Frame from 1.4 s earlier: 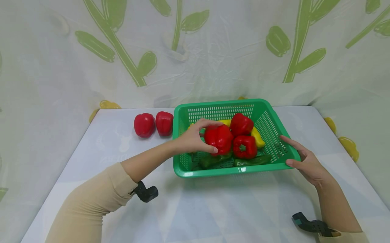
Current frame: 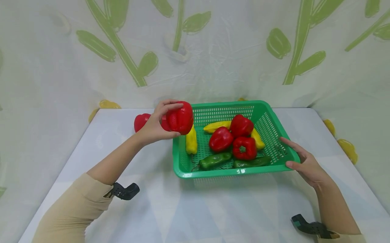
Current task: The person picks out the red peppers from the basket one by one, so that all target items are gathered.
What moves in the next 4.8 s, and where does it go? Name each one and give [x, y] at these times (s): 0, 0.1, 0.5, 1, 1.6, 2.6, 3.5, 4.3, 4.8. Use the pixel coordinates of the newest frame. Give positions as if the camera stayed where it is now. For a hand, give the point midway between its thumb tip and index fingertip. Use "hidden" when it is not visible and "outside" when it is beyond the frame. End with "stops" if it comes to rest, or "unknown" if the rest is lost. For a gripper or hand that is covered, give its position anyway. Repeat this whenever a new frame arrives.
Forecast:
red bell pepper: [180, 117] [174, 117] [160, 117] [146, 121] [125, 124] [121, 129] [126, 125] stops
left hand: [179, 120] [175, 119] [159, 118] [146, 121] [125, 123] [119, 128] [122, 125] [124, 121] [135, 117]

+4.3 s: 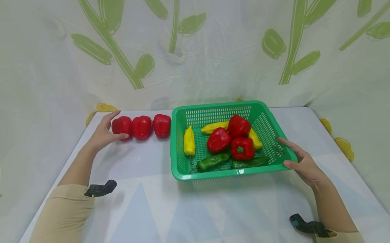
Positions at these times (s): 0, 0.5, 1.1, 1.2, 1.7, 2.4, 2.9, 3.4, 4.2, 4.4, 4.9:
red bell pepper: [219, 140] [219, 140] [219, 140] [219, 140] [219, 140] [219, 140] [219, 140] [221, 139] [220, 138] [219, 137] [219, 131]
left hand: [121, 123] [133, 119] [153, 121] [157, 123] [180, 126] [204, 129] [215, 132] [225, 139] [219, 138] [219, 136] [218, 130]

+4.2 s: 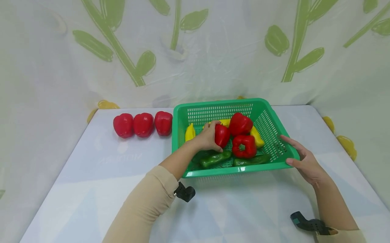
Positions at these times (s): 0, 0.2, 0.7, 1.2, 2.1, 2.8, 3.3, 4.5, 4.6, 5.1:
red bell pepper: [221, 136] [221, 135] [221, 129] [216, 123] [208, 116] [179, 112] [163, 111] [154, 141] [155, 142] [160, 145]
left hand: [221, 136] [221, 134] [220, 128] [214, 122] [205, 114] [175, 112] [158, 110] [150, 141] [151, 142] [155, 146]

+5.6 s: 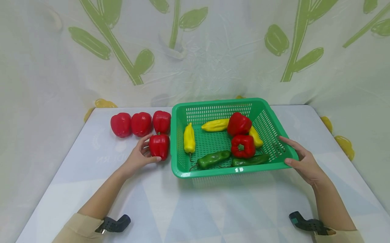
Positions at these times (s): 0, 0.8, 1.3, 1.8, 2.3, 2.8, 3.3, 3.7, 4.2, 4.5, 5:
left hand: [154, 147] [153, 147] [149, 145] [146, 132] [157, 127] [174, 123] [190, 119] [205, 117] [221, 116] [228, 118] [235, 114]

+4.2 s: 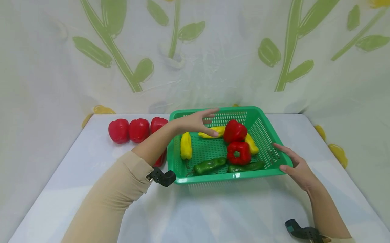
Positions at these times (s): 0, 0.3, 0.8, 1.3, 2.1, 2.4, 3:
red bell pepper: [235, 132] [235, 132] [235, 132] [235, 131] [232, 128] [230, 128] [223, 127]
left hand: [217, 122] [224, 123] [231, 120] [239, 123] [236, 125] [233, 123] [226, 122]

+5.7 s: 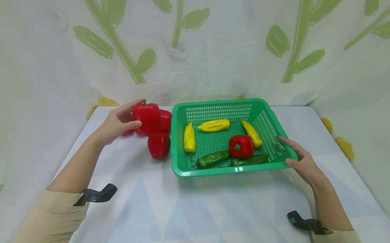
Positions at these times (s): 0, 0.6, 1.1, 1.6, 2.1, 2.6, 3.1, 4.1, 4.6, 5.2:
red bell pepper: [146, 119] [135, 135] [137, 145] stops
left hand: [142, 111] [127, 128] [129, 139] [129, 141] [130, 142] [130, 140] [128, 127] [160, 99] [181, 96] [209, 103]

